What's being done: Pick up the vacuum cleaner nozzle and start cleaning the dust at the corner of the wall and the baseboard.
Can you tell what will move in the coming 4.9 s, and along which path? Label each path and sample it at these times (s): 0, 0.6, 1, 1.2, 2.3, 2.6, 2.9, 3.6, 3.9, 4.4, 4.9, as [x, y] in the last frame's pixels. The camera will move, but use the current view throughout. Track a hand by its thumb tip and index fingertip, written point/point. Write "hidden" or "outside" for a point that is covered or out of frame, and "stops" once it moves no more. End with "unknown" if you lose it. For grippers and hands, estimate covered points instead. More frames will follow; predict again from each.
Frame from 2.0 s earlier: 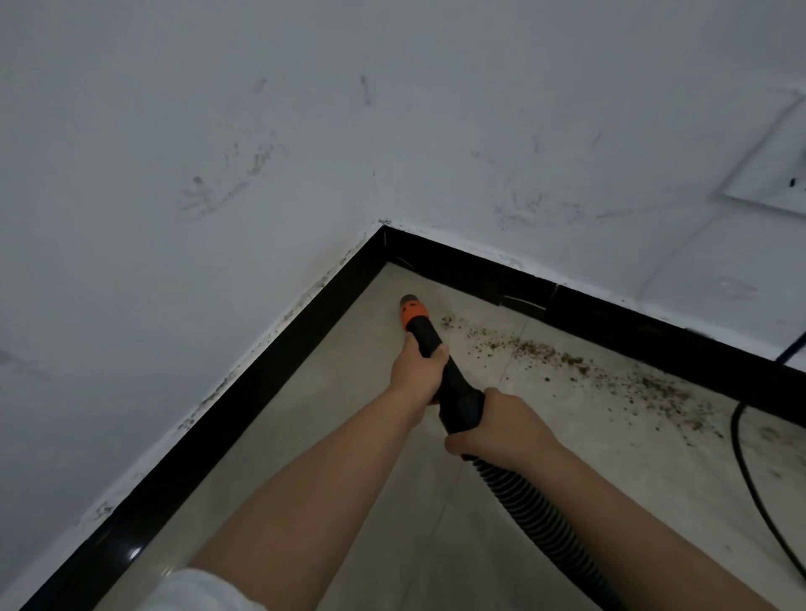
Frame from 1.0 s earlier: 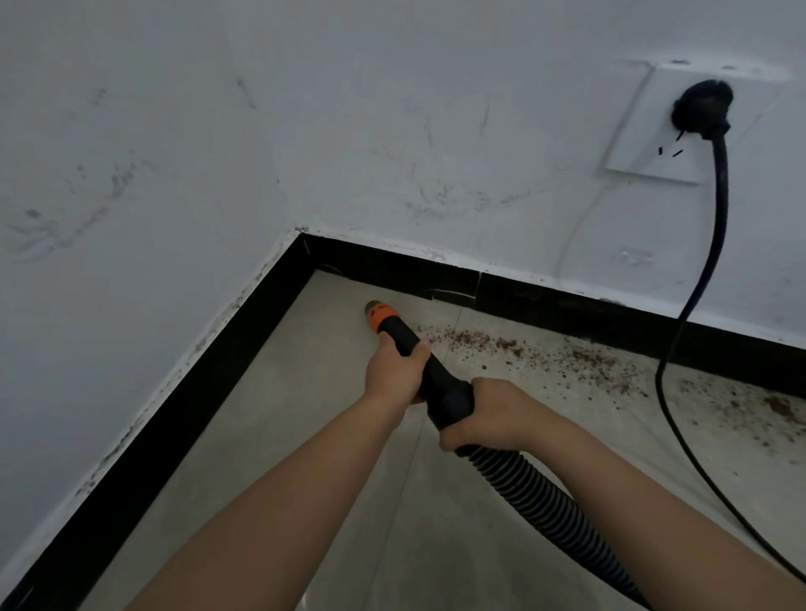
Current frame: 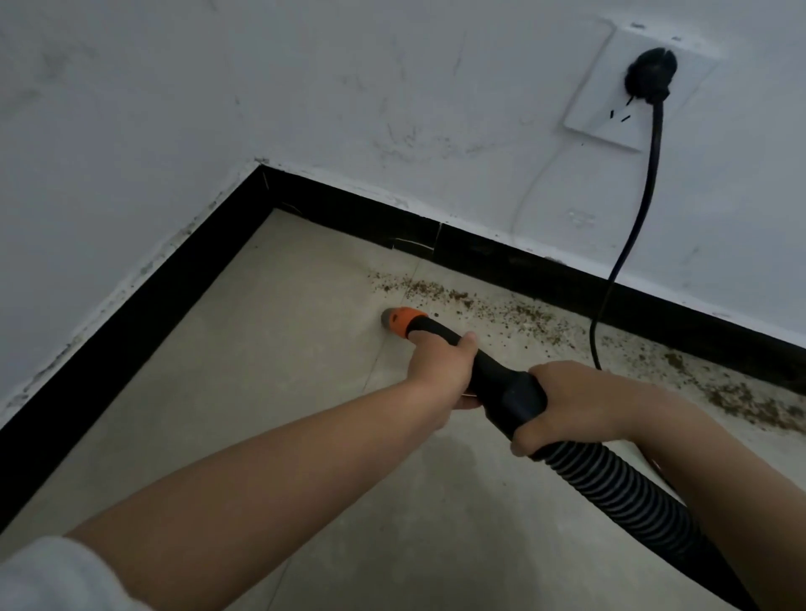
black vacuum nozzle with orange tip and ribbed hose: [485, 374] [437, 344] [389, 309] [334, 302] [432, 338] [430, 356] [441, 379] [525, 418] [491, 383] [457, 350] [519, 379]
left hand: [467, 334]/[441, 341] [427, 306]/[379, 291] [379, 275]/[334, 268] [321, 266]/[278, 259] [426, 298]/[391, 282] [429, 313]/[396, 290] [441, 332]/[412, 312] [511, 364]/[476, 358] [482, 335]/[446, 321] [455, 307]/[416, 284] [506, 338]/[489, 346]
right hand: [501, 448]/[511, 419] [442, 409]/[463, 380] [394, 367]/[408, 348] [334, 359]/[349, 339] [418, 400]/[443, 385] [408, 420]/[433, 410] [407, 445]/[431, 441] [518, 496]/[532, 488] [480, 454]/[499, 441] [444, 413]/[465, 398] [528, 454]/[535, 435]

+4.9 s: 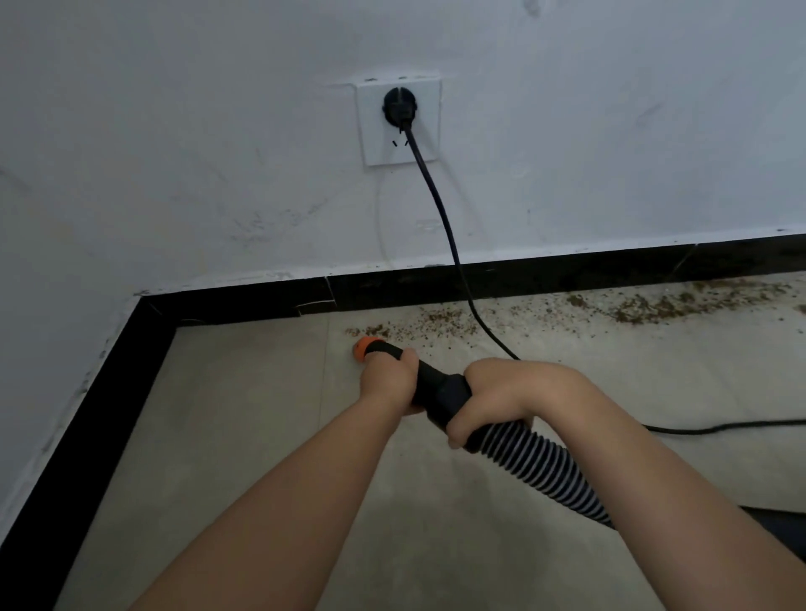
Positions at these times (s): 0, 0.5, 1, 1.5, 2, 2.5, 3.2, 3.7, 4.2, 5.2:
black vacuum nozzle with orange tip and ribbed hose: [427, 383] [490, 396] [418, 392] [404, 379] [549, 413] [470, 395] [395, 410] [244, 467] [204, 520] [199, 571]
left hand: [406, 352]/[401, 364] [460, 359]/[437, 368] [399, 354]/[366, 351] [393, 343]/[371, 346] [521, 370]/[485, 372] [449, 354]/[412, 351] [370, 377]/[332, 383] [219, 428]/[178, 432] [159, 505]/[119, 540] [147, 551]/[106, 587]
right hand: [445, 447]/[455, 426] [511, 466]/[515, 443] [428, 454]/[443, 430] [414, 442]/[427, 421] [568, 488]/[570, 470] [480, 459]/[497, 436] [424, 471]/[424, 446] [261, 539]/[271, 514] [226, 581]/[238, 551] outside/[239, 603]

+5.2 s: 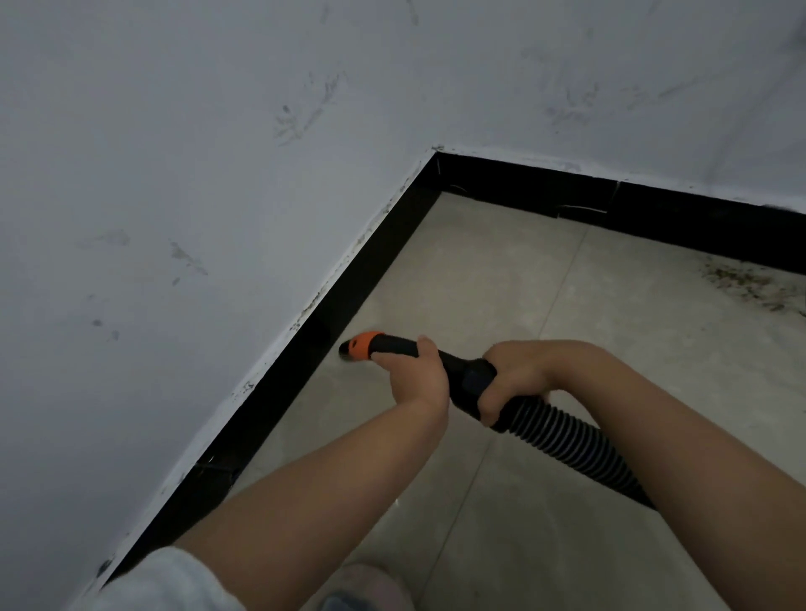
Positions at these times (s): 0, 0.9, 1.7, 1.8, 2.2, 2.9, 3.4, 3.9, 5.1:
black vacuum nozzle with orange tip and ribbed hose: [452, 370] [475, 380] outside outside outside outside [723, 363] [760, 386] outside
left hand: [421, 337]/[383, 346] [435, 342]/[389, 352] outside/[707, 439] outside/[731, 453] outside [803, 463]/[707, 435] [693, 320]/[665, 312] [777, 335]/[714, 300] outside/[764, 280]
right hand: [477, 423]/[478, 407] [502, 434]/[501, 419] outside outside outside outside [720, 425]/[752, 408] [742, 444]/[791, 439] [775, 393]/outside

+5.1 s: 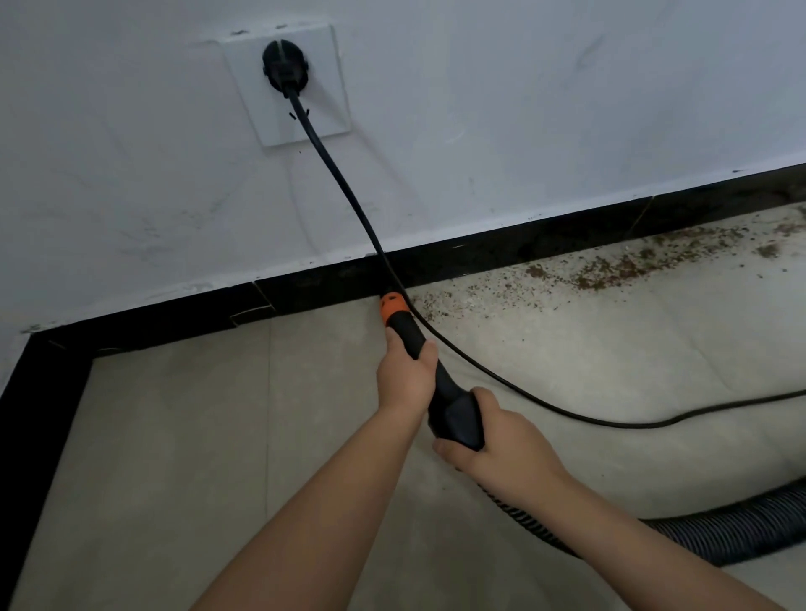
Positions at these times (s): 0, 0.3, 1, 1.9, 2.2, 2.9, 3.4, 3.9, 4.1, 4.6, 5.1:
black vacuum nozzle with orange tip and ribbed hose: [442, 387] [479, 379] [526, 372] [396, 372] [443, 369] [229, 473] [184, 443] [203, 427] [271, 418] [430, 420] [468, 394]
left hand: [427, 336]/[393, 319] [467, 324]/[426, 310] [507, 317]/[454, 298] [377, 326]/[357, 318] [426, 318]/[398, 311] [191, 432]/[150, 442] [150, 406]/[126, 408] [184, 384]/[168, 377] [253, 371]/[231, 365] [407, 368]/[383, 358] [450, 343]/[425, 333]
right hand: [427, 435]/[458, 412] [463, 424]/[493, 404] [515, 417]/[535, 384] [382, 416]/[407, 388] [431, 412]/[454, 381] [223, 539]/[252, 479] [167, 482]/[207, 449] [184, 463]/[218, 445] [253, 456]/[284, 438] [423, 462]/[447, 436] [466, 427]/[488, 413]

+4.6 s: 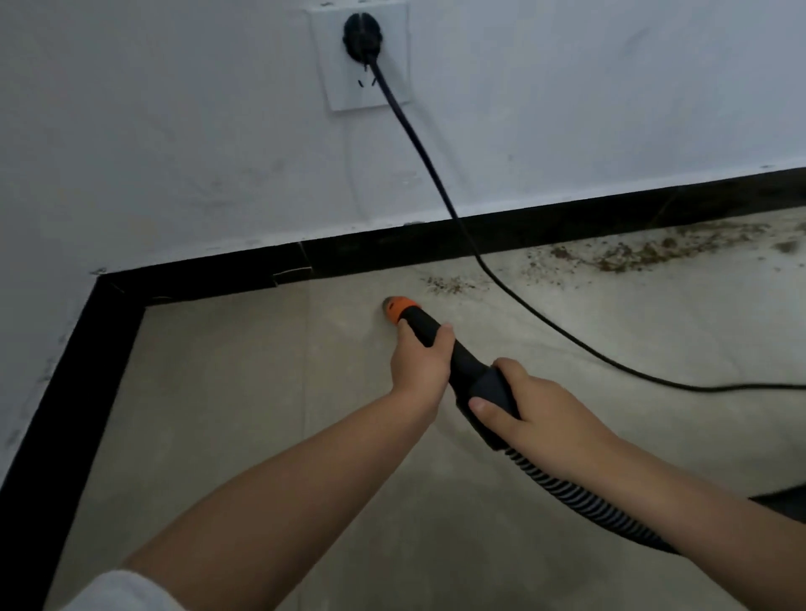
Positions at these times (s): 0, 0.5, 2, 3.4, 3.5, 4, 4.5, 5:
black vacuum nozzle with orange tip and ribbed hose: [463, 365] [497, 347] [616, 366] [556, 375] [581, 387] [549, 357] [611, 354] [470, 345]
left hand: [443, 321]/[419, 314] [483, 302]/[458, 296] [574, 326]/[542, 341] [541, 334]/[504, 316] [559, 342]/[519, 323] [529, 316]/[492, 302] [586, 311]/[551, 304] [442, 310]/[419, 310]
right hand: [460, 393]/[479, 378] [498, 371]/[515, 364] [645, 382]/[654, 387] [574, 428]/[569, 393] [601, 441]/[595, 405] [558, 397]/[559, 371] [630, 388]/[618, 369] [484, 372]/[483, 356]

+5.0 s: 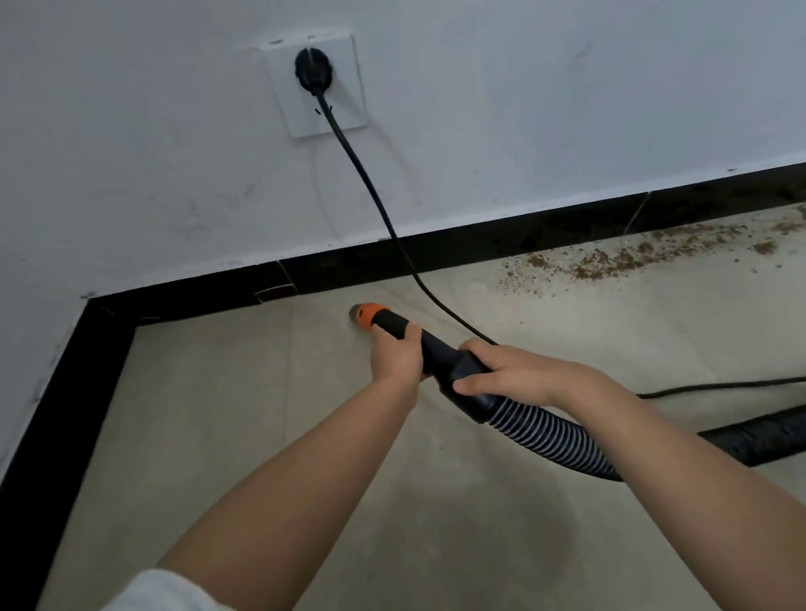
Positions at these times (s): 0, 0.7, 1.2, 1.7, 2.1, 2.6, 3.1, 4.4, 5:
black vacuum nozzle with orange tip and ribbed hose: [437, 357] [483, 355] [461, 349] [339, 413] [344, 388] [301, 364] [462, 398] [689, 378] [622, 355]
black power cord: [474, 330] [474, 330] [474, 330] [474, 330] [474, 330] [474, 330] [474, 330] [461, 423] [441, 415]
left hand: [411, 323]/[392, 323] [457, 319]/[435, 324] [435, 314]/[403, 317] [305, 388]/[285, 400] [315, 362]/[304, 364] [281, 332]/[274, 329] [439, 349]/[403, 336] [467, 404]/[450, 404] [443, 369]/[420, 336]
right hand: [445, 383]/[449, 367] [489, 382]/[489, 370] [469, 373]/[466, 360] [343, 431]/[348, 423] [339, 426]/[352, 408] [292, 390]/[304, 340] [471, 463]/[463, 421] [676, 391]/[706, 408] [604, 365]/[630, 377]

